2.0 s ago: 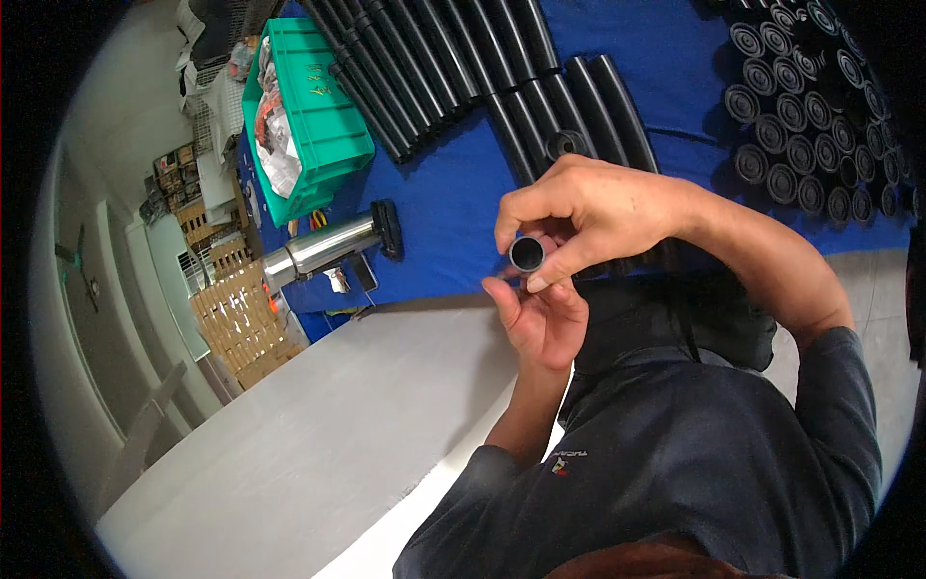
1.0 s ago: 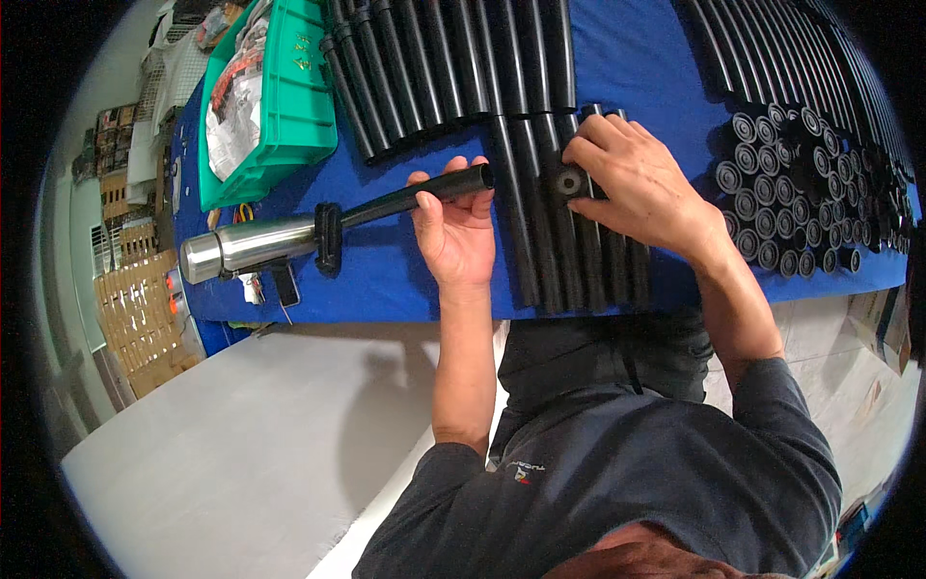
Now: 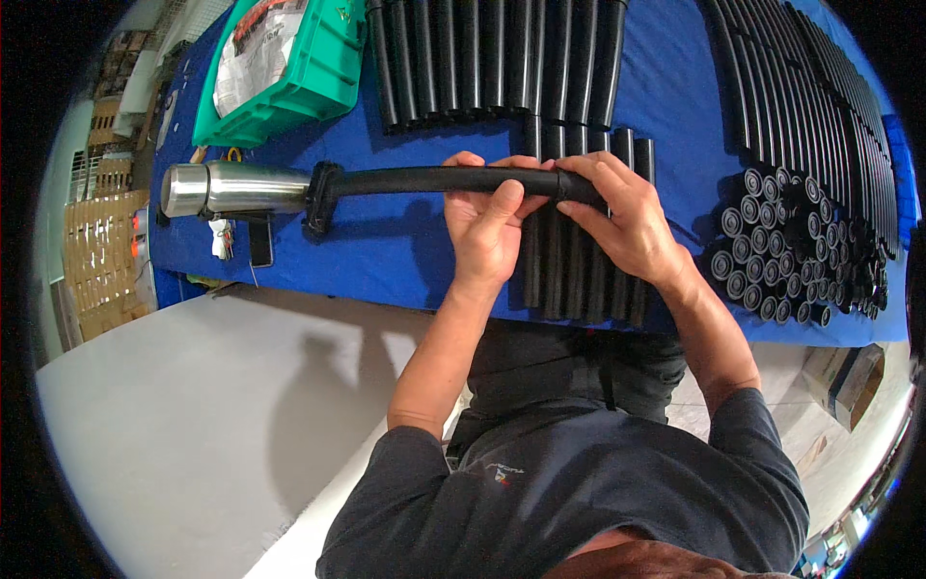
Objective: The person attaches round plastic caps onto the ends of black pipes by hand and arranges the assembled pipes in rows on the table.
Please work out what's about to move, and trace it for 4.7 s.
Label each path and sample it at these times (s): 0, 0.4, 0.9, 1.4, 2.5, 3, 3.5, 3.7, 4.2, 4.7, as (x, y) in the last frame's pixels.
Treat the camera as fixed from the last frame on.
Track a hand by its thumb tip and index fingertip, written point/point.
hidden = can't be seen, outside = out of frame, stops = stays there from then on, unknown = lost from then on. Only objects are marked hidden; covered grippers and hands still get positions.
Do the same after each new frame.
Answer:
black plastic pipe: (453, 178) (450, 179) (469, 188) (474, 195) (475, 194) (474, 191) (471, 193) (474, 190) (471, 189) (469, 199)
left hand: (512, 184)/(481, 152) (518, 183)/(485, 153) (437, 195)/(436, 162) (447, 203)/(447, 177) (459, 201)/(452, 174) (444, 196)/(448, 168) (433, 202)/(447, 175) (435, 199)/(442, 171) (436, 197)/(447, 169) (455, 203)/(453, 176)
right hand: (568, 207)/(564, 165) (567, 202)/(564, 159) (566, 200)/(564, 163) (560, 207)/(563, 173) (557, 209)/(559, 182) (544, 216)/(548, 179) (533, 216)/(540, 182) (536, 213)/(545, 180) (533, 217)/(541, 180) (549, 219)/(552, 185)

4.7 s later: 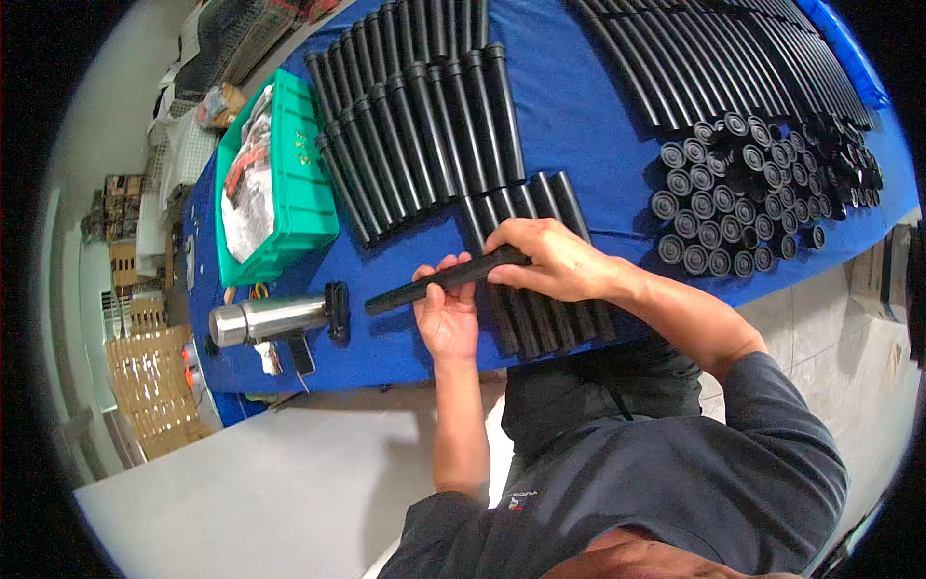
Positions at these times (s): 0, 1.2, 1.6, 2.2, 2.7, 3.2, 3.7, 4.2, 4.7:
round black plastic cap: (508, 256) (500, 258) (503, 257) (499, 250) (497, 252) (496, 252) (518, 247) (519, 244) (527, 236)
left hand: (431, 288)/(425, 267) (422, 286)/(423, 265) (424, 285)/(425, 264) (424, 286)/(422, 265) (422, 286)/(421, 263) (418, 289)/(418, 267) (441, 283)/(434, 262) stops
right hand: (498, 276)/(495, 248) (490, 279)/(486, 250) (494, 279)/(490, 251) (490, 274)/(488, 244) (487, 273)/(486, 245) (488, 276)/(488, 247) (500, 269)/(495, 243) (503, 267)/(498, 238) (506, 259)/(506, 232)

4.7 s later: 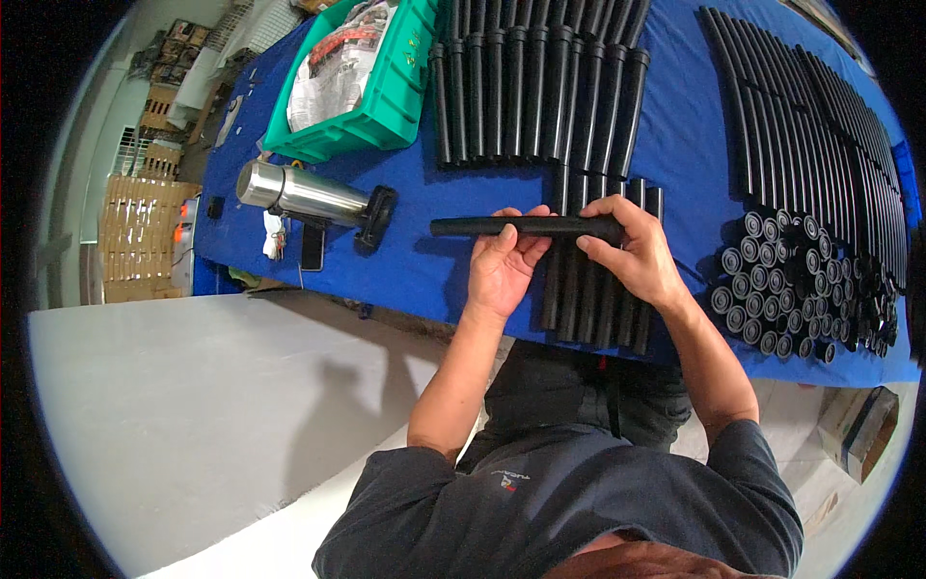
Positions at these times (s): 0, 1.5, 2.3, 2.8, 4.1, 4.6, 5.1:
black plastic pipe: (518, 226) (523, 225) (522, 224) (523, 224) (516, 229) (538, 225) (556, 268)
round black plastic cap: (609, 229) (610, 227) (609, 227) (611, 228) (606, 231) (643, 203) (643, 212)
left hand: (508, 225)/(515, 211) (503, 225)/(514, 209) (508, 225)/(517, 209) (510, 225)/(514, 211) (505, 232)/(508, 212) (415, 241)/(440, 231) (529, 297)/(531, 245)
right hand: (582, 240)/(590, 216) (584, 238)/(591, 216) (581, 232)/(593, 210) (582, 239)/(592, 213) (575, 241)/(583, 224) (594, 215)/(597, 183) (593, 236)/(584, 194)

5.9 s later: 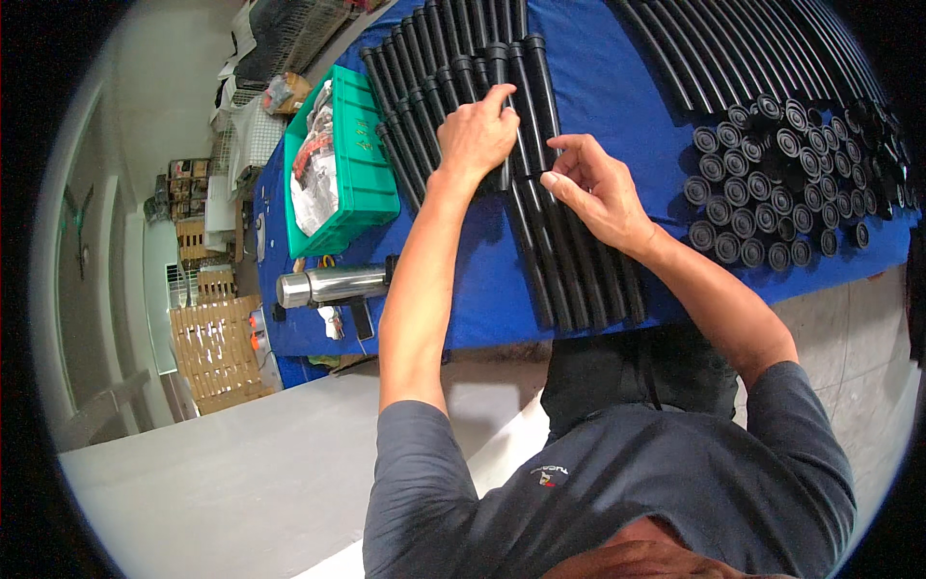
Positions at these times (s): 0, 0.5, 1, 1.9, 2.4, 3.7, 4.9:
black plastic pipe: (527, 255) (527, 255) (527, 255) (527, 255) (477, 268) (469, 278) (469, 278)
round black plastic cap: hidden hidden hidden hidden hidden (779, 108) (509, 287)
left hand: (508, 108)/(507, 88) (514, 105)/(507, 87) (508, 103)/(501, 89) (530, 252)/(503, 238) (477, 286)/(471, 254) (761, 116)/(777, 90) (525, 290)/(503, 266)
right hand: (546, 179)/(554, 147) (543, 185)/(551, 154) (541, 189)/(549, 159) (559, 163)/(559, 151) (554, 168)/(556, 154) (539, 211)/(544, 198) (569, 155)/(568, 143)

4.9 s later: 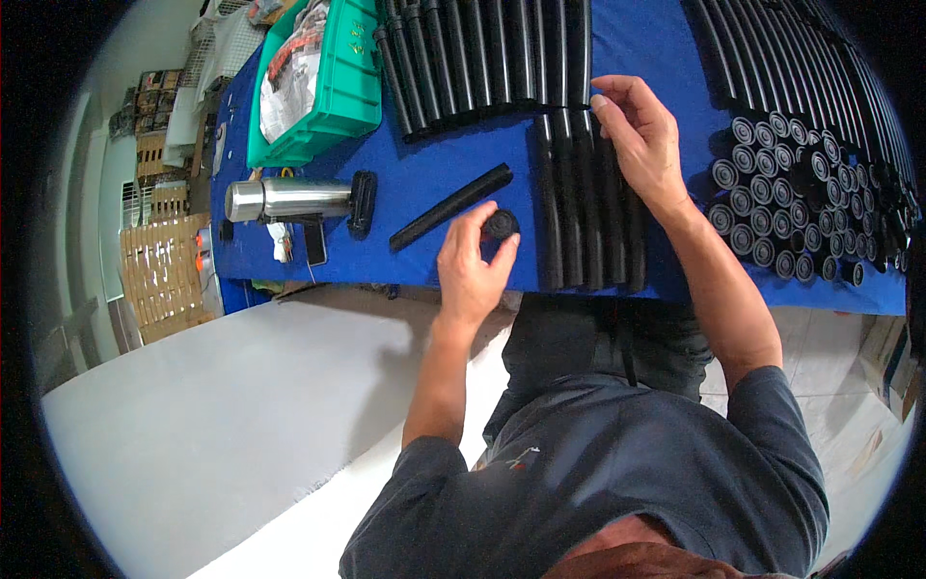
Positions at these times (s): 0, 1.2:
round black plastic cap: (499, 226) (525, 225)
left hand: (508, 232)/(489, 202) (452, 205)/(445, 174)
right hand: (596, 98)/(594, 86) (553, 168)/(537, 146)

